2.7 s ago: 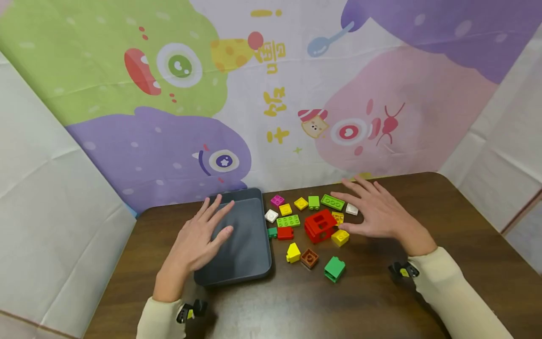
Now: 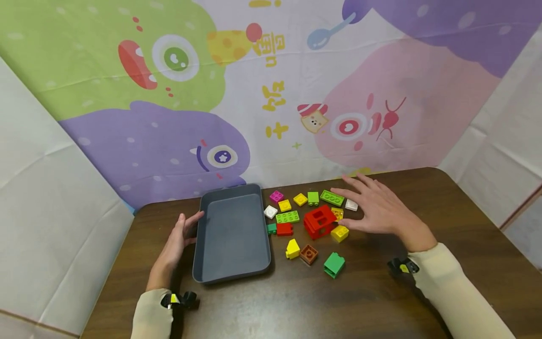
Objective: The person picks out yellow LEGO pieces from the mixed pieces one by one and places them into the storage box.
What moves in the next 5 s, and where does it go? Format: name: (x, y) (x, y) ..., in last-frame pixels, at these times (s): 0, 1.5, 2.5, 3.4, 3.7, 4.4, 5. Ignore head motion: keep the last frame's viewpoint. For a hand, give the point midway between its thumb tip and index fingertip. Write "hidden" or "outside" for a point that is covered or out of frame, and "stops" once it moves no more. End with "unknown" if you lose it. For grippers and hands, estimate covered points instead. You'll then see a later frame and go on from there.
left hand: (195, 210) (204, 218) stops
right hand: (331, 204) (328, 193) (328, 210) (327, 213) (327, 216) (326, 219) (329, 215)

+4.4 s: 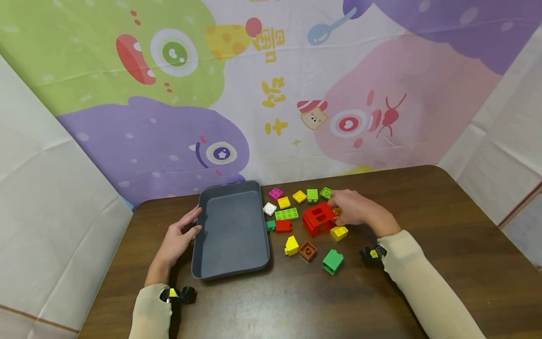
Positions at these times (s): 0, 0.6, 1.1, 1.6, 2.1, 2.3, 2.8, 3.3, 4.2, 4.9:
flat yellow square LEGO brick: (336, 211) (338, 207) (333, 197) (332, 183) (330, 183) (328, 183) (324, 175) (323, 173) (312, 175) (297, 179)
right hand: (325, 217) (328, 212) (322, 198) (322, 183) (320, 184) (318, 185) (314, 177) (312, 175) (302, 178) (287, 182)

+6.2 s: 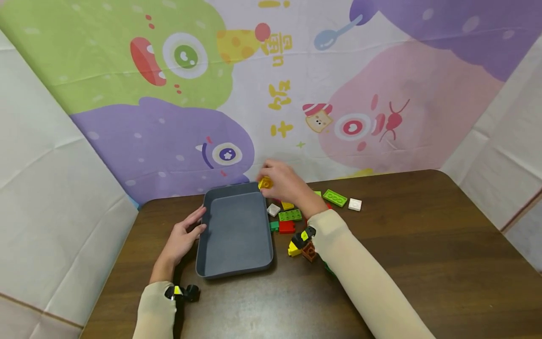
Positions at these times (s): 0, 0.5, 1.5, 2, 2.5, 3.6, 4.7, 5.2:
flat yellow square LEGO brick: (265, 183) (252, 187) (243, 191) (247, 201) (246, 206) (248, 217) (249, 221) (248, 222)
right hand: (256, 186) (245, 190) (238, 193) (241, 203) (241, 208) (243, 219) (244, 223) (241, 224)

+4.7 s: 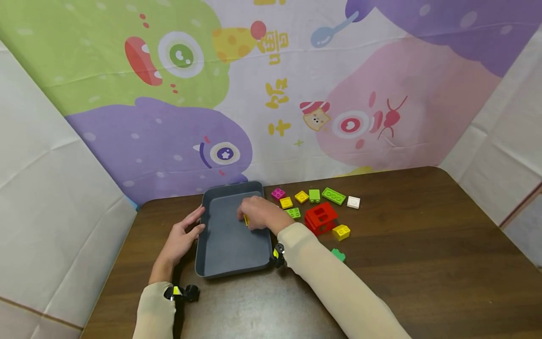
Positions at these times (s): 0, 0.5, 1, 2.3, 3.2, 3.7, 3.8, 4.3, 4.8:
right hand: (243, 222) (240, 224) (239, 223) (241, 205) (251, 202) (261, 200) (262, 199) (272, 197) (280, 194)

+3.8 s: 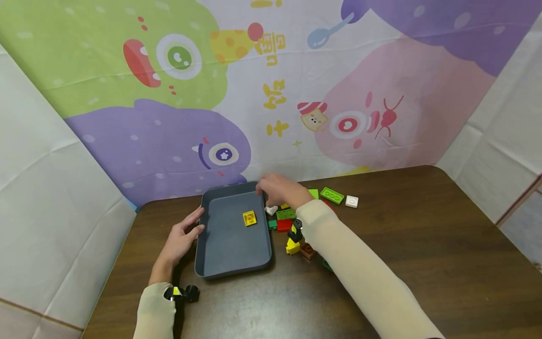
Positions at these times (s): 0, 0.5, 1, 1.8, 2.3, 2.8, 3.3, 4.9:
right hand: (261, 199) (271, 197) (279, 194) (284, 192) (287, 195) (289, 197) (289, 199) (292, 203)

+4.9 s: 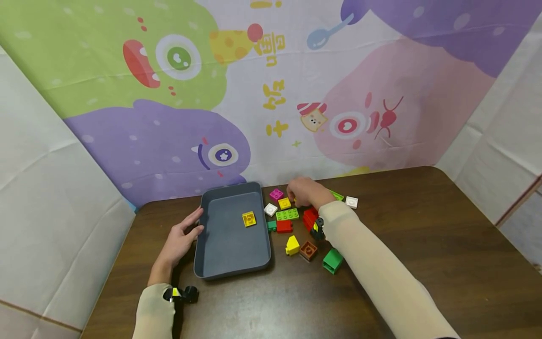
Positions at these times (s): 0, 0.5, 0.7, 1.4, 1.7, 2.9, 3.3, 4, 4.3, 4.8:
small yellow square LEGO brick: (296, 201) (296, 200) (296, 198) (294, 192) (293, 190) (284, 187) (277, 188) (266, 192) (259, 193) (250, 197)
right hand: (291, 203) (292, 202) (292, 201) (290, 195) (289, 193) (279, 190) (272, 192) (261, 195) (256, 197) (247, 199)

